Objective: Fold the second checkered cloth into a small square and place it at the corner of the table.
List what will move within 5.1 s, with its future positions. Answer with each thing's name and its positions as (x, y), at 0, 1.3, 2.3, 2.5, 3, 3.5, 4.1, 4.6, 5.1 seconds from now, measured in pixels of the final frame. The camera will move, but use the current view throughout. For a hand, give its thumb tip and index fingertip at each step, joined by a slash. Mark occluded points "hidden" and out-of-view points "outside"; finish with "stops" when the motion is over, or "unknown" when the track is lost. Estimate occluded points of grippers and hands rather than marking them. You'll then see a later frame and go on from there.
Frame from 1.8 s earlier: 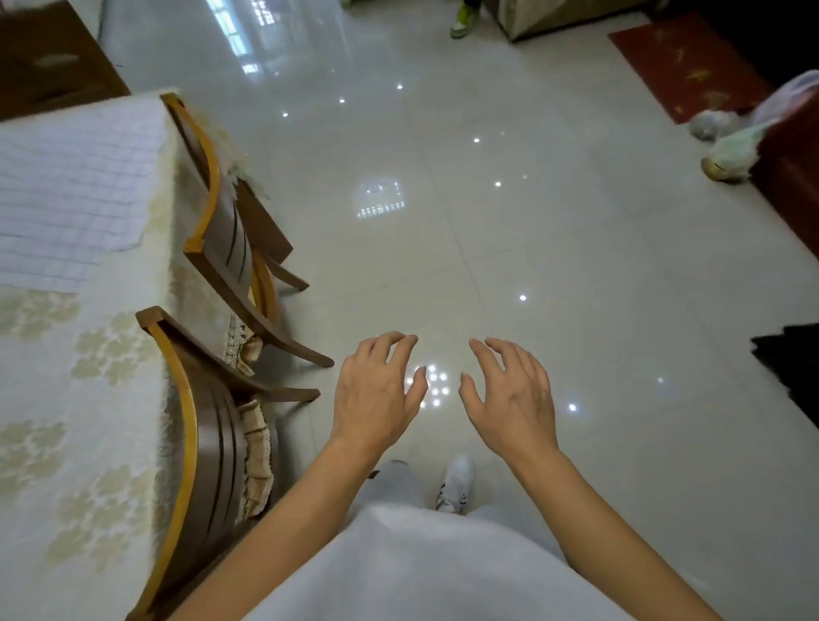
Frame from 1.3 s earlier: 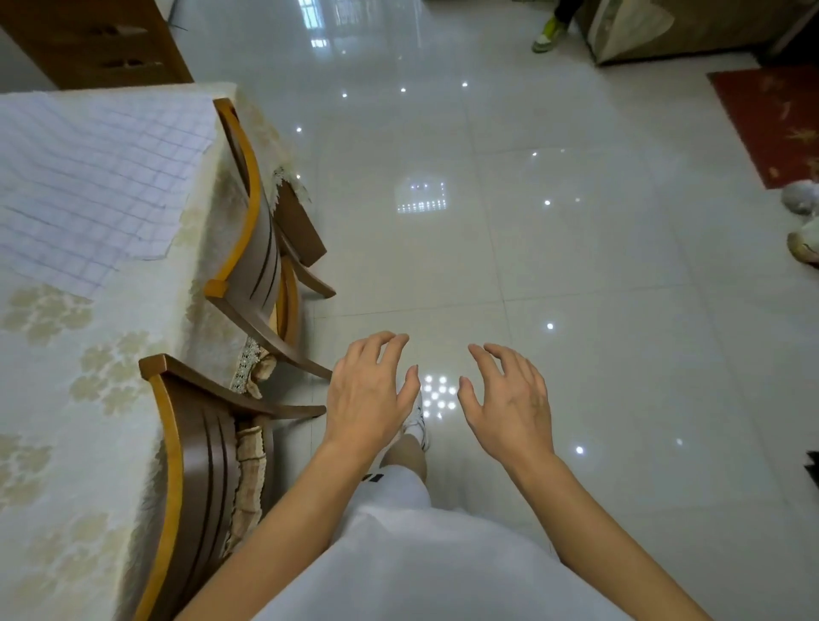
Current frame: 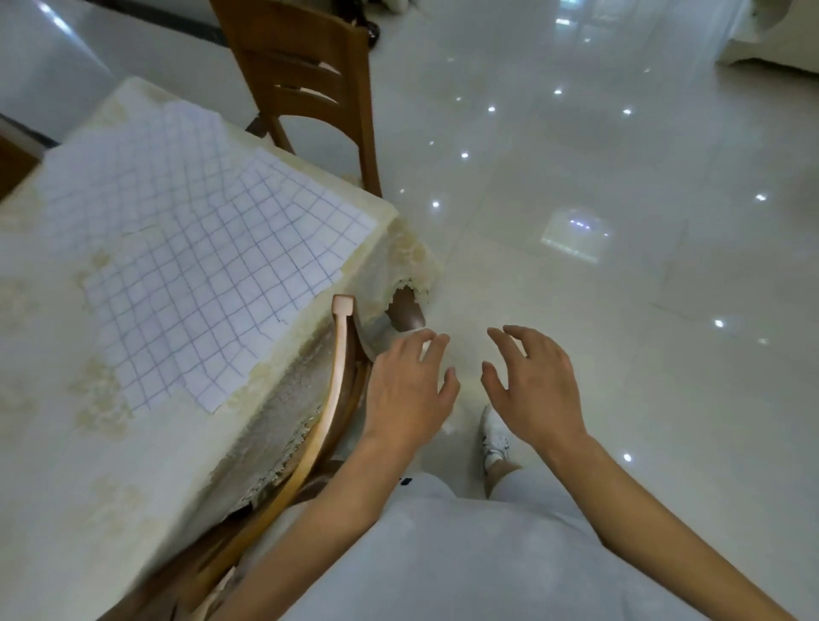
white checkered cloth with black grid lines: (214, 287) (214, 287) (219, 284) (221, 285) (219, 285) (238, 288) (250, 312) (250, 309) (264, 321)
left hand: (447, 369)/(438, 341) (211, 365)/(203, 342) (204, 364)/(211, 339) (194, 372)/(204, 340) (191, 362)/(194, 340) (214, 406)/(208, 374) (235, 405)/(236, 389) (149, 382)/(151, 369) (151, 362)/(151, 356)
right hand: (492, 368)/(501, 336) (258, 329)/(248, 309) (252, 335)/(240, 317) (254, 332)/(241, 316) (261, 331)/(237, 306) (315, 290)/(291, 285) (361, 272)/(318, 272) (243, 232)/(224, 238) (225, 244)/(221, 244)

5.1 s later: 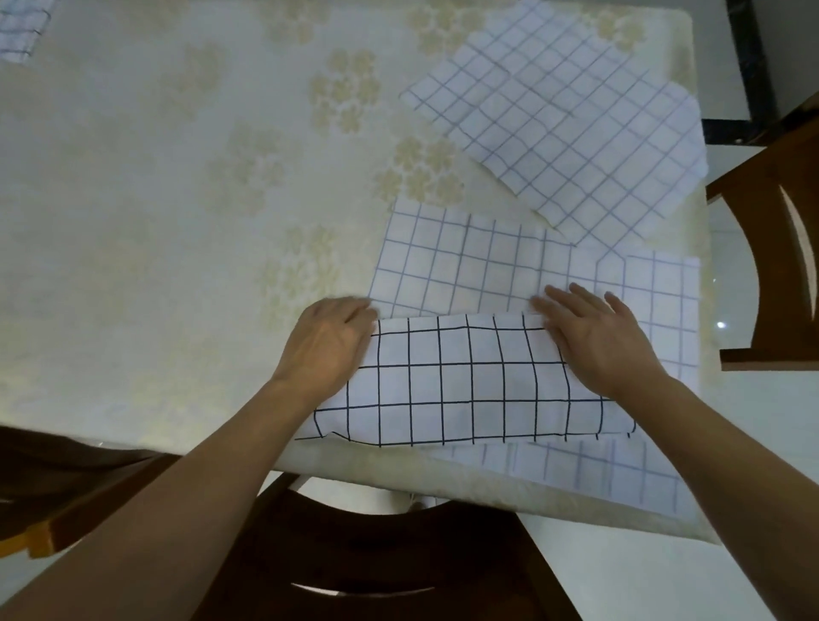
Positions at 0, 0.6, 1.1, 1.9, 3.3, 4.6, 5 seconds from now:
white checkered cloth with black grid lines: (467, 380) (467, 386) (470, 385) (470, 384) (493, 375) (580, 406) (563, 400)
left hand: (363, 328)/(369, 314) (404, 448)/(406, 387) (365, 425)/(387, 373) (390, 415)/(381, 357) (541, 414)/(565, 371) (632, 363)/(638, 364) (618, 350)/(635, 358)
right hand: (553, 323)/(544, 302) (466, 448)/(468, 382) (474, 444)/(484, 380) (468, 414)/(482, 356) (607, 403)/(617, 363) (654, 394)/(658, 396) (652, 381)/(640, 392)

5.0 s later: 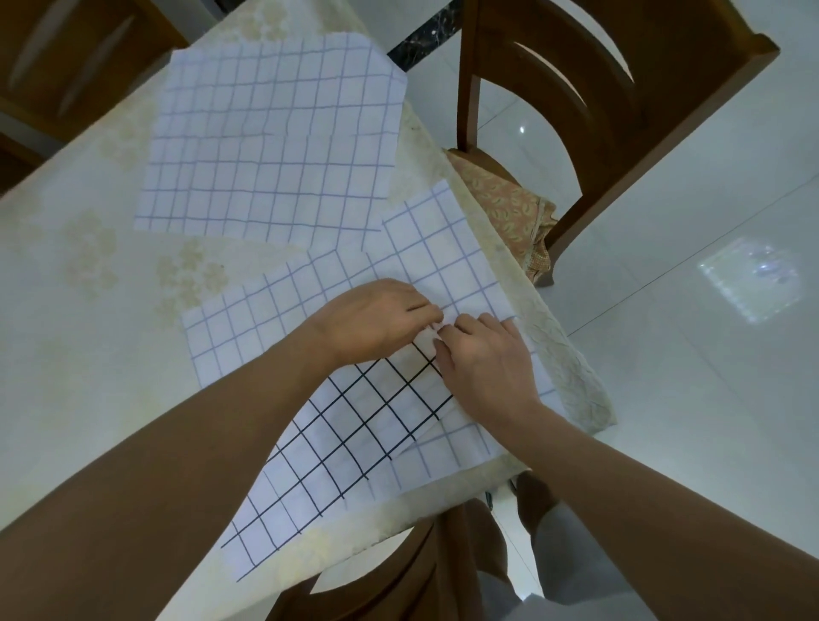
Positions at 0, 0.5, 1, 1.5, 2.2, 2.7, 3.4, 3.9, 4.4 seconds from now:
white checkered cloth with black grid lines: (354, 426) (304, 460) (208, 512) (236, 498) (251, 492) (260, 493) (250, 490) (240, 500) (260, 503)
left hand: (411, 323)/(429, 319) (329, 355)/(366, 339) (175, 496)/(195, 471) (158, 517)/(201, 497) (260, 471)/(264, 420) (268, 458)/(255, 403) (247, 509)/(212, 461) (227, 520)/(199, 461) (275, 437)/(301, 429)
right hand: (450, 333)/(453, 346) (393, 386)/(384, 361) (219, 539)/(204, 507) (223, 561)/(219, 522) (269, 472)/(284, 423) (278, 484)/(299, 419) (258, 482)/(276, 418) (255, 493)/(282, 425) (316, 487)/(336, 444)

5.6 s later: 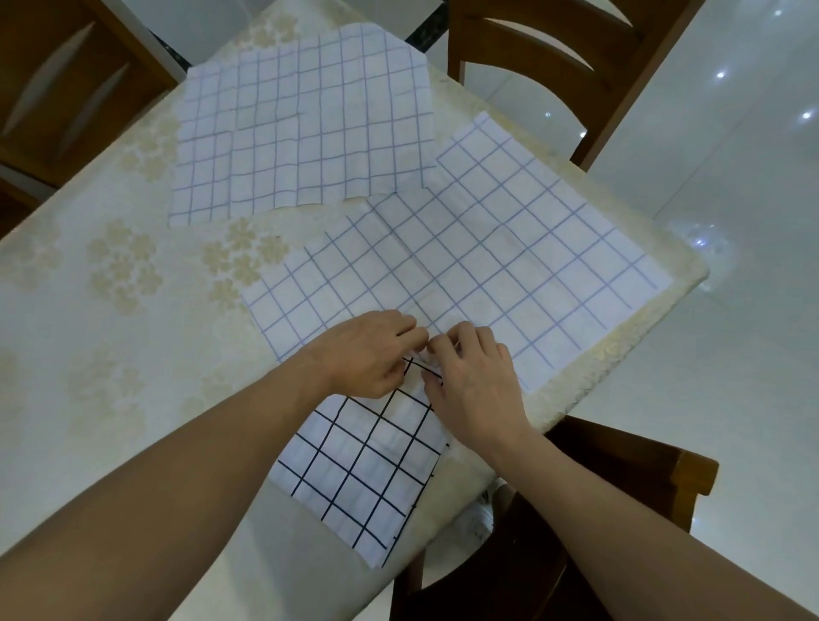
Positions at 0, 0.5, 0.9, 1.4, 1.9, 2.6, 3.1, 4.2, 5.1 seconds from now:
white checkered cloth with black grid lines: (369, 443) (387, 405) (389, 400) (392, 393) (394, 402) (394, 396) (393, 399) (394, 408) (400, 520)
left hand: (402, 364)/(416, 349) (409, 324)/(418, 314) unknown
right hand: (431, 373)/(441, 356) (444, 327)/(439, 330) unknown

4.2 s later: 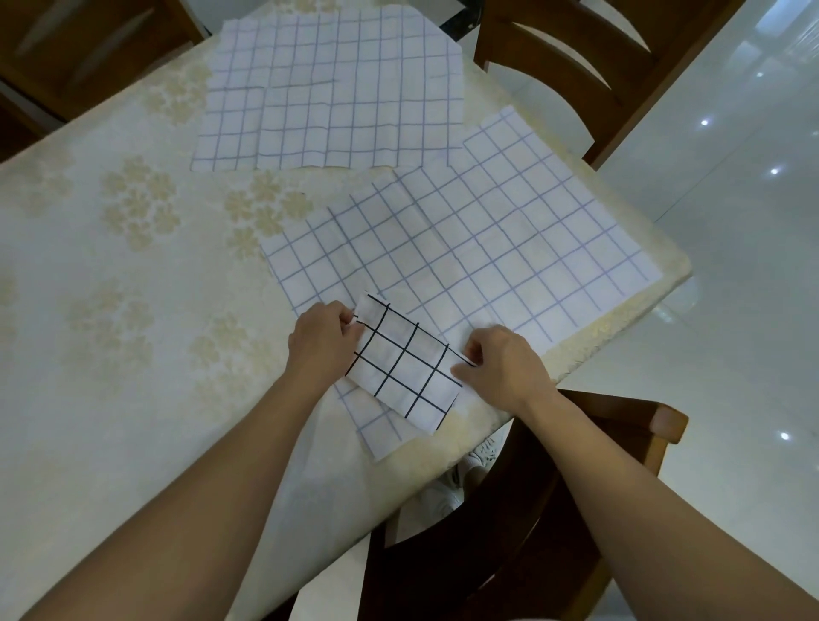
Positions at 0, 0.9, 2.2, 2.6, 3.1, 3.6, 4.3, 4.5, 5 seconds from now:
white checkered cloth with black grid lines: (404, 361) (427, 431) outside outside outside outside outside outside outside
left hand: (358, 322)/(350, 326) (337, 429)/(343, 476) outside outside outside outside outside outside outside
right hand: (454, 366)/(473, 365) (496, 372)/(528, 417) outside outside outside outside outside outside outside

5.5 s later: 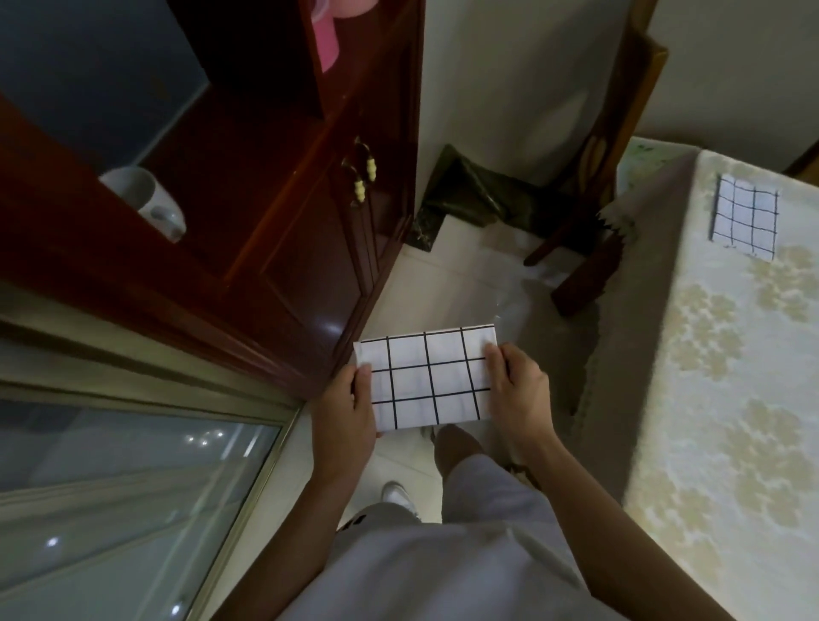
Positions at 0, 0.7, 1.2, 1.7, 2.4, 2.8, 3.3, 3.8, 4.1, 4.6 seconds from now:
white checkered cloth with black grid lines: (427, 379) (580, 103) (658, 57) outside outside outside (806, 170) (809, 175) outside outside
left hand: (366, 368)/(372, 396) (505, 133)/(507, 148) (580, 88)/(580, 100) (714, 21)/(696, 40) outside/(802, 124) (794, 166)/(782, 171) (764, 183)/(753, 184) (772, 187)/(764, 187) (818, 168)/(813, 173) outside
right hand: (489, 345)/(489, 379) (601, 144)/(600, 166) (673, 112)/(665, 133) (775, 86)/(749, 101) outside (806, 233)/(785, 226) (768, 243)/(747, 241) (771, 248)/(753, 255) (787, 238)/(791, 253) outside

